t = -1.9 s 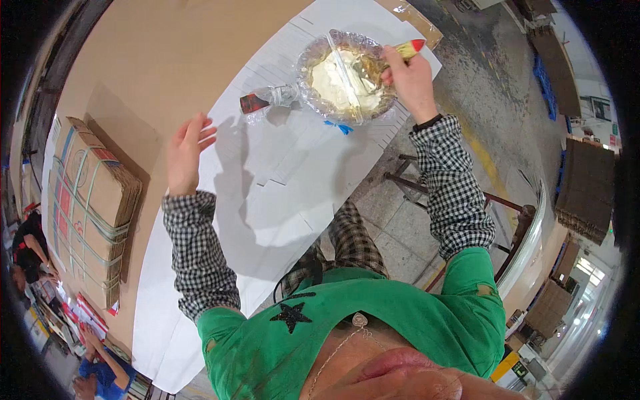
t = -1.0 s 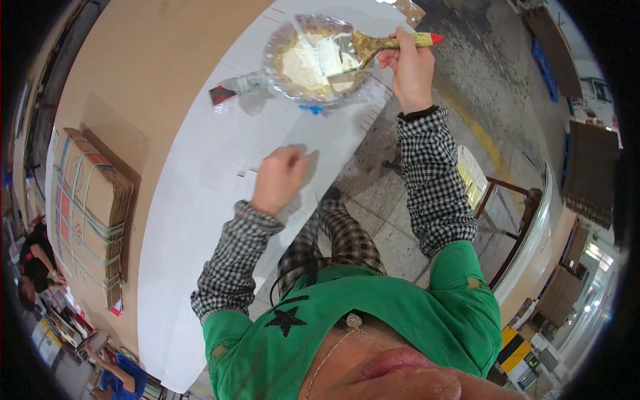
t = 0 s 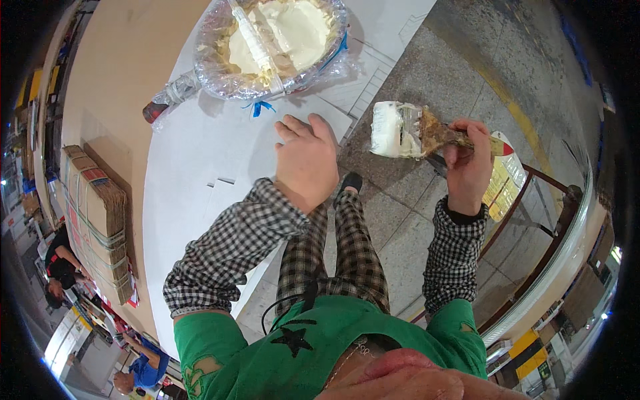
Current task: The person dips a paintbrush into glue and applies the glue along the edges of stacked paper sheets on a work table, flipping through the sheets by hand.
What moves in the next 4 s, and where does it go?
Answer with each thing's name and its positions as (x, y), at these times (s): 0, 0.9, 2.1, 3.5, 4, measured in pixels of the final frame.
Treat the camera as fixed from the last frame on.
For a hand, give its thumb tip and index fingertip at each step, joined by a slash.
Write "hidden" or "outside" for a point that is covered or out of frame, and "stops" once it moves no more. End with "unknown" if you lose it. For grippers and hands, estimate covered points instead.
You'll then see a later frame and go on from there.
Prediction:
paintbrush with yellow handle and red tip: (438, 135) (415, 135) (432, 89) (419, 127) (432, 92)
fanned stack of white paper sheets: (235, 190) (233, 167) (230, 166) stops
left hand: (315, 153)/(307, 116) (306, 155)/(309, 117) (293, 169)/(296, 124) (292, 164)/(299, 124) (299, 154)/(305, 118)
right hand: (474, 127)/(465, 125) (448, 121)/(440, 126) (463, 77)/(456, 82) (441, 104)/(435, 112) (462, 90)/(457, 91)

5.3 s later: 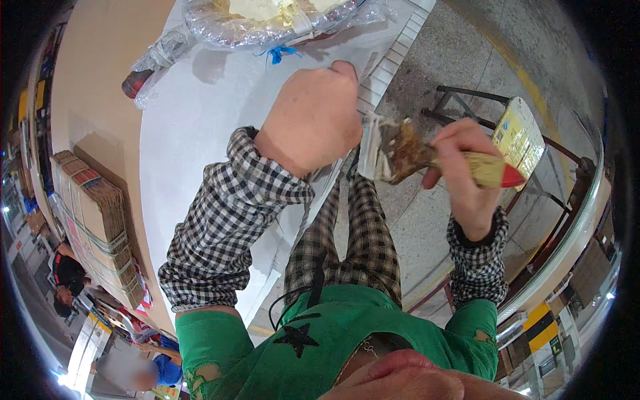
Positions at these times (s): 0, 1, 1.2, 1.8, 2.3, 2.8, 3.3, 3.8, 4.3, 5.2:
paintbrush with yellow handle and red tip: (425, 155) (444, 183) (433, 183) (398, 179) (396, 176) (403, 174) (375, 218) (377, 248) (444, 241) (419, 248)
fanned stack of white paper sheets: (245, 115) (257, 156) (258, 152) (266, 158) (267, 158) (264, 160) (257, 162) (261, 153) (247, 229) (245, 243)
left hand: (339, 106)/(333, 91) (305, 189)/(256, 164) (297, 187)/(254, 163) (279, 197)/(272, 186) (280, 199)/(275, 192) (288, 195)/(281, 188) (294, 194)/(286, 187) (303, 183)/(290, 177) (320, 226)/(275, 210) (226, 263)/(218, 252)
right hand: (445, 142)/(446, 143) (478, 187)/(472, 187) (466, 184)/(460, 186) (416, 177)/(415, 181) (407, 178)/(411, 181) (415, 185)/(416, 185) (376, 228)/(381, 228) (391, 254)/(392, 251) (470, 252)/(460, 246) (448, 258)/(438, 250)

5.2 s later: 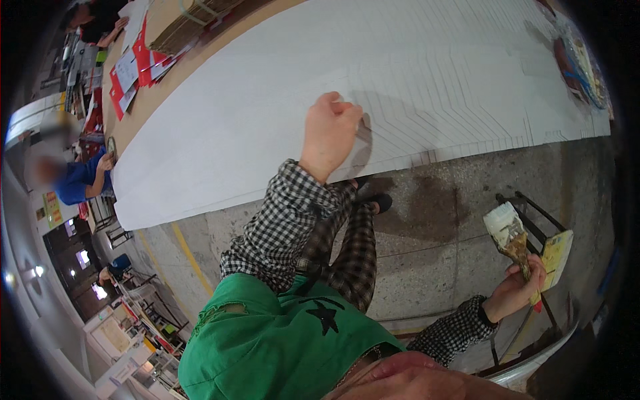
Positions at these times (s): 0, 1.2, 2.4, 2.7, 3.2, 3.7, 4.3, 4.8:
paintbrush with yellow handle and red tip: (519, 252) (458, 178) (465, 188) (467, 188) (469, 187) (473, 194) (523, 234) (550, 199)
fanned stack of white paper sheets: (400, 115) (439, 107) (396, 115) (398, 111) (409, 116) (412, 95) (483, 76) (484, 77)
left hand: (356, 108)/(340, 96) (376, 113)/(375, 116) (345, 137)/(343, 147) (357, 116)/(358, 127) (370, 120)/(369, 132) (409, 116)/(404, 102) (465, 134)/(478, 84) (473, 116)/(473, 90)
right hand: (539, 268)/(534, 259) (470, 146)/(469, 161) (484, 148)/(482, 163) (483, 147)/(480, 162) (486, 150)/(483, 164) (494, 169)/(486, 169) (547, 252)/(535, 239) (570, 211)/(561, 206)

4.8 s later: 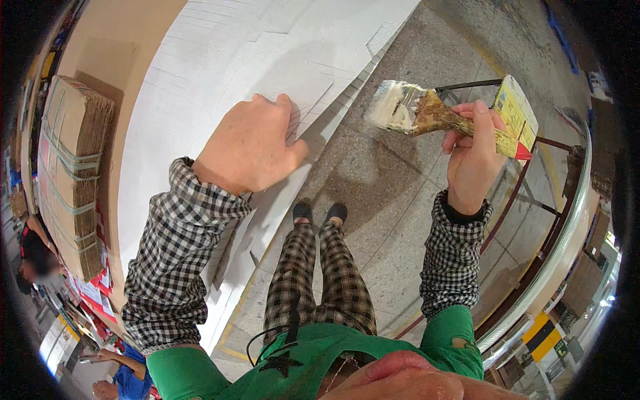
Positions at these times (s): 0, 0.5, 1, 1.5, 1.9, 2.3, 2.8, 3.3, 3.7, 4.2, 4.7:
paintbrush with yellow handle and red tip: (446, 118) (424, 119) (449, 122) (438, 147) (440, 144) (460, 91) (452, 61) (460, 112) (429, 135) (407, 172) (440, 169)
fanned stack of white paper sheets: (270, 90) (259, 89) (264, 89) (284, 81) (279, 78) (252, 83) (245, 89) (248, 95) (275, 88) (281, 87) (288, 84)
left hand: (291, 143)/(275, 112) (285, 150)/(273, 123) (291, 150)/(279, 124) (291, 136)/(282, 96) (289, 134)/(281, 116) (272, 142)/(256, 129) (261, 158)/(261, 116) (276, 157)/(264, 126) (287, 148)/(282, 109) (299, 139)/(298, 114) (313, 134)/(307, 112)
right hand: (481, 105)/(466, 109) (451, 98)/(441, 109) (489, 111)/(473, 113) (473, 136)/(458, 139) (473, 132)/(458, 134) (496, 88)/(482, 89) (484, 47)/(470, 52) (506, 96)/(487, 97) (454, 130)/(448, 140) (421, 167)/(421, 171) (473, 162)/(461, 170)

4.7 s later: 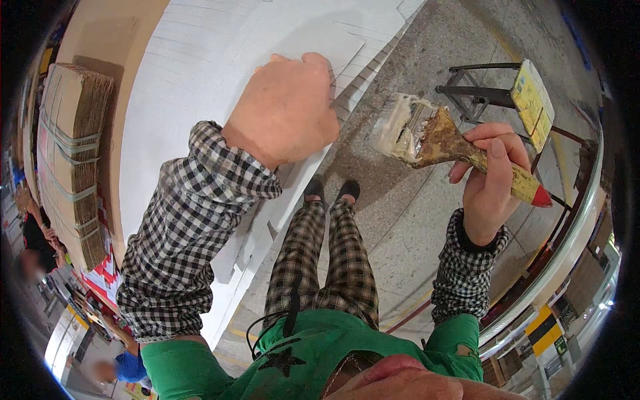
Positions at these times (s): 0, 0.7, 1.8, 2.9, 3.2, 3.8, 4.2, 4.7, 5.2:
paintbrush with yellow handle and red tip: (458, 146) (466, 169) (425, 138) (396, 201) (442, 201) (439, 215) (409, 225) (364, 198) (358, 220)
fanned stack of white paper sheets: (285, 50) (283, 91) (292, 94) (302, 90) (273, 103) (244, 139) (243, 160) (234, 169) (238, 170)
left hand: (314, 104)/(307, 80) (316, 171)/(283, 112) (305, 155)/(302, 118) (332, 141)/(322, 119) (339, 140)/(312, 99) (293, 150)/(268, 137) (270, 203)/(257, 192) (258, 215)/(248, 207) (263, 215)/(253, 209)
right hand: (495, 140)/(481, 148) (500, 165)/(486, 166) (441, 135)/(440, 142) (404, 204)/(408, 203) (472, 202)/(460, 199) (462, 218)/(450, 210) (443, 226)/(430, 219) (377, 197)/(377, 195) (371, 217)/(372, 218)

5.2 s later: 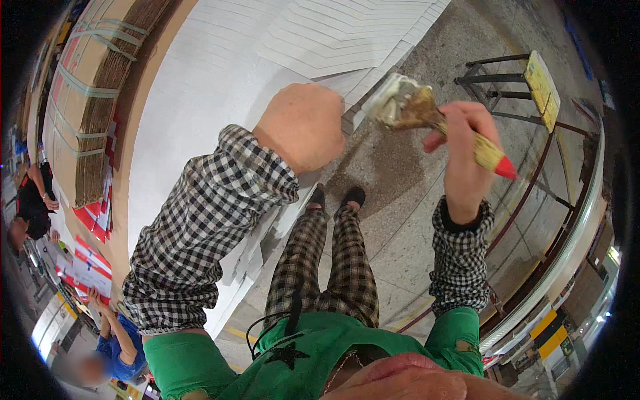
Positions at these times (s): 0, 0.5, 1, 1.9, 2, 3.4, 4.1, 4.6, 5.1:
paintbrush with yellow handle and red tip: (436, 118) (423, 151) (414, 162) (417, 224) (413, 226) (383, 185) (353, 221) (350, 220) (388, 247)
fanned stack of white paper sheets: (305, 75) (312, 68) (318, 65) (262, 131) (257, 133) (262, 139) (266, 136) (273, 131) (268, 121)
left hand: (325, 126)/(312, 123) (331, 123)/(315, 120) (334, 120)/(317, 116) (294, 183)/(249, 144) (293, 181)/(248, 143) (284, 186)/(270, 181) (289, 184)/(274, 179) (295, 181)/(280, 173) (289, 169)/(272, 162)
right hand: (450, 112)/(448, 116) (427, 143)/(427, 150) (414, 163)/(419, 165) (442, 225)/(433, 226) (436, 225)/(428, 227) (392, 182)/(391, 184) (361, 215)/(366, 219) (357, 222)/(360, 225) (404, 252)/(399, 252)

